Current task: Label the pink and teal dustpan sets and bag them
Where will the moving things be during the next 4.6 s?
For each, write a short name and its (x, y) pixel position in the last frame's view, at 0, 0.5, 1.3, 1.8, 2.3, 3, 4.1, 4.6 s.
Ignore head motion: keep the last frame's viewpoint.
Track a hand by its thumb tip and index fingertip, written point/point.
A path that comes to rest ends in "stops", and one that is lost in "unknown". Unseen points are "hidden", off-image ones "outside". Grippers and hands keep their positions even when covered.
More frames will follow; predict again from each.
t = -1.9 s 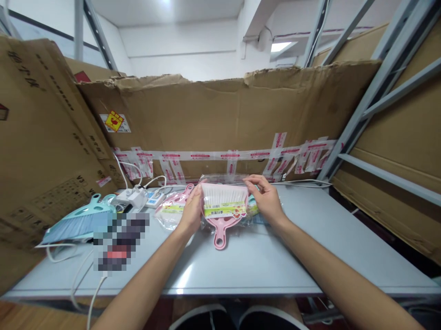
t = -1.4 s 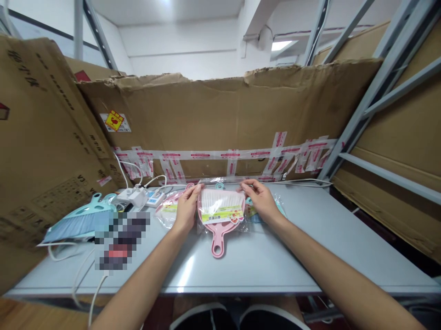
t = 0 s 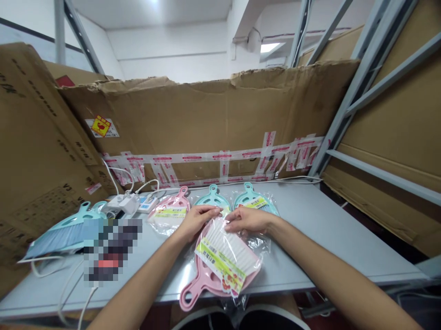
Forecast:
pink dustpan: (220, 269) (280, 195) (305, 199) stops
pink brush with white bristles: (225, 256) (287, 194) (305, 204) stops
clear plastic bag: (233, 257) (288, 200) (308, 208) stops
green and white paper label: (220, 266) (273, 189) (304, 199) stops
teal dustpan: (252, 203) (252, 203) (252, 203) (252, 203) (252, 203) (258, 204) (214, 205) (214, 204)
teal brush with blue bristles: (253, 205) (253, 205) (253, 205) (253, 205) (253, 205) (258, 211) (211, 208) (211, 205)
clear plastic bag: (256, 207) (256, 207) (256, 207) (256, 207) (256, 207) (259, 217) (221, 212) (223, 211)
green and white paper label: (255, 204) (255, 204) (255, 204) (255, 204) (255, 204) (254, 205) (214, 203) (208, 205)
left hand: (221, 210)/(222, 211) (203, 195)/(205, 197) (221, 220)/(224, 210) (217, 220)/(213, 198) (219, 216)/(214, 196) (228, 217)/(227, 203) (210, 203)/(211, 200) (210, 203)/(205, 199)
right hand: (225, 230)/(225, 230) (300, 196)/(299, 191) unknown

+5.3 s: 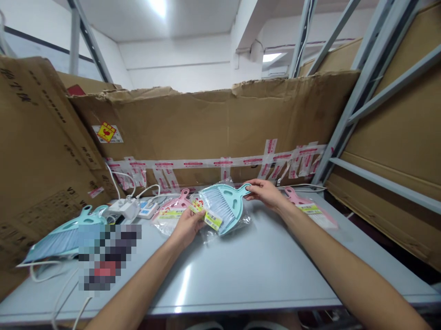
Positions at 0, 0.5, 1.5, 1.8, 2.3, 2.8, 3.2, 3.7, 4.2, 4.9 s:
teal dustpan: (223, 207) (219, 214) (224, 212) (226, 216) (218, 215) (209, 215) (220, 211) (222, 218) (209, 203) (236, 206)
teal brush with blue bristles: (220, 205) (216, 213) (222, 211) (224, 214) (217, 214) (209, 214) (219, 209) (224, 206) (275, 222) (267, 221)
clear plastic bag: (230, 214) (227, 217) (237, 181) (244, 165) (181, 182) (126, 196) stops
green and white paper label: (206, 215) (207, 218) (206, 221) (205, 221) (198, 220) (190, 220) (201, 220) (204, 222) (196, 215) (205, 240)
right hand: (243, 189)/(244, 186) (238, 198)/(234, 194) (254, 172)/(248, 166) (250, 162)/(251, 154) unknown

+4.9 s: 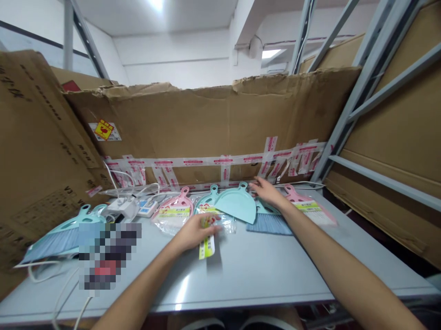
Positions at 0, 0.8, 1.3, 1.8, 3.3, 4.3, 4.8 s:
pink dustpan: (307, 207) (307, 207) (307, 207) (349, 207) (236, 214) (222, 197) (231, 200)
pink brush with white bristles: (310, 211) (310, 211) (310, 211) (336, 207) (232, 210) (215, 198) (221, 198)
clear plastic bag: (312, 215) (312, 215) (312, 215) (346, 211) (240, 208) (250, 181) (254, 180)
teal dustpan: (236, 204) (238, 202) (245, 202) (263, 209) stops
teal brush with blue bristles: (267, 218) (271, 217) (291, 211) (298, 209) stops
green and white paper label: (207, 238) (216, 257) stops
left hand: (223, 228)/(220, 222) (218, 223)/(224, 213) (281, 234)/(272, 209) (300, 228)/(280, 207) (222, 196)/(222, 196) (205, 186)/(215, 187) (217, 191)/(215, 190)
right hand: (249, 184)/(249, 179) (276, 206)/(263, 202) (288, 202)/(277, 198) (301, 184)/(302, 185) (251, 188)/(253, 187) (263, 174)/(262, 176) (258, 182)/(256, 185)

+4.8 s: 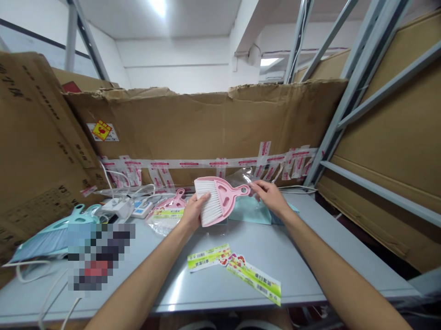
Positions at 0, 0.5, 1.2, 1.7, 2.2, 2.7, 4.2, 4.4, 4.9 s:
pink dustpan: (219, 201) (228, 209) (228, 212) (230, 218) (230, 221) (225, 218) (228, 203) (243, 203) (254, 208)
pink brush with white bristles: (215, 200) (226, 208) (226, 211) (228, 215) (226, 218) (221, 216) (279, 204) (293, 214) (293, 214)
clear plastic bag: (243, 182) (240, 187) (236, 185) (238, 187) (239, 191) (238, 186) (273, 181) (278, 172) (280, 169)
left hand: (212, 193)/(210, 192) (211, 192)/(217, 191) (215, 191)/(216, 191) (217, 196)/(218, 194) (217, 198)/(218, 196) (216, 198)/(218, 196) (214, 197)/(215, 190) (228, 208)/(230, 197) (249, 224)/(238, 216)
right hand: (252, 185)/(250, 188) (252, 195)/(245, 193) (250, 199)/(238, 185) (249, 200)/(242, 199) (252, 204)/(245, 207) (251, 195)/(244, 194) (287, 185)/(284, 184) (294, 173)/(291, 171) (295, 168)/(293, 167)

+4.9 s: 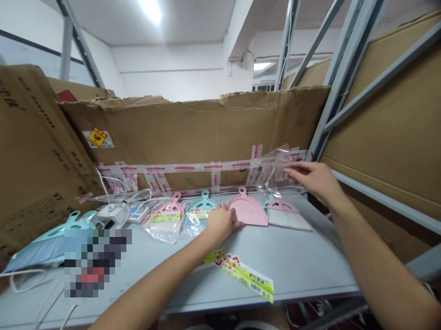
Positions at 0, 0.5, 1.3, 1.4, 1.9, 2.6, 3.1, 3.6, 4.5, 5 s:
pink dustpan: (247, 210) (235, 213) stops
clear plastic bag: (271, 171) (219, 193) (132, 191) (141, 198) (151, 211) (129, 204) (120, 205) stops
green and white paper label: (248, 276) (248, 276) (248, 276) (248, 276) (261, 273) (259, 261) (228, 242) (189, 234) (203, 259) (203, 259)
clear plastic bag: (196, 224) (196, 224) (196, 224) (196, 224) (196, 224) (196, 224) (196, 224) (196, 224) (205, 227) (206, 228)
left hand: (244, 225)/(233, 218) (212, 202)/(213, 196) (126, 179)/(125, 181) (128, 188)/(128, 186) (139, 212)/(147, 199) (128, 187)/(134, 187) (88, 204)/(98, 180) (173, 250)/(170, 217) (188, 217)/(178, 231) (184, 218)/(184, 222)
right hand: (285, 170)/(283, 168) (233, 202)/(230, 191) (238, 233)/(237, 230) (242, 258)/(238, 245) (253, 275)/(246, 259) (254, 247)/(252, 248) (221, 235)/(223, 230) (193, 226)/(200, 224) (212, 196)/(211, 196) (202, 196)/(205, 195)

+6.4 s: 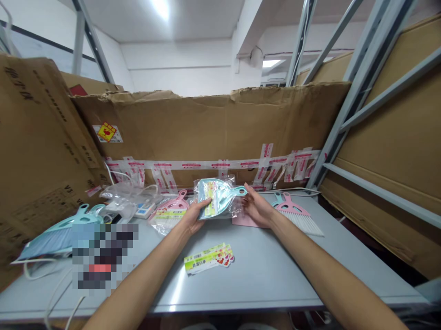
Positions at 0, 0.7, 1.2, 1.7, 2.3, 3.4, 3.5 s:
teal dustpan: (216, 197) (212, 198) (203, 198) (209, 200) (218, 202) (216, 198) (217, 198)
teal brush with blue bristles: (214, 198) (211, 199) (202, 200) (209, 198) (218, 196) (292, 215) (292, 215)
clear plastic bag: (220, 199) (249, 172) (168, 158) (127, 198) stops
green and white paper label: (209, 199) (207, 199) (201, 201) (205, 204) (210, 207) stops
left hand: (212, 199)/(213, 193) (202, 196)/(208, 193) (202, 192)/(202, 190) unknown
right hand: (242, 184)/(240, 194) (271, 171)/(268, 168) (171, 164)/(159, 155) (123, 183)/(128, 182) (244, 190)/(243, 188) (288, 187)/(287, 187) (276, 184)/(278, 187)

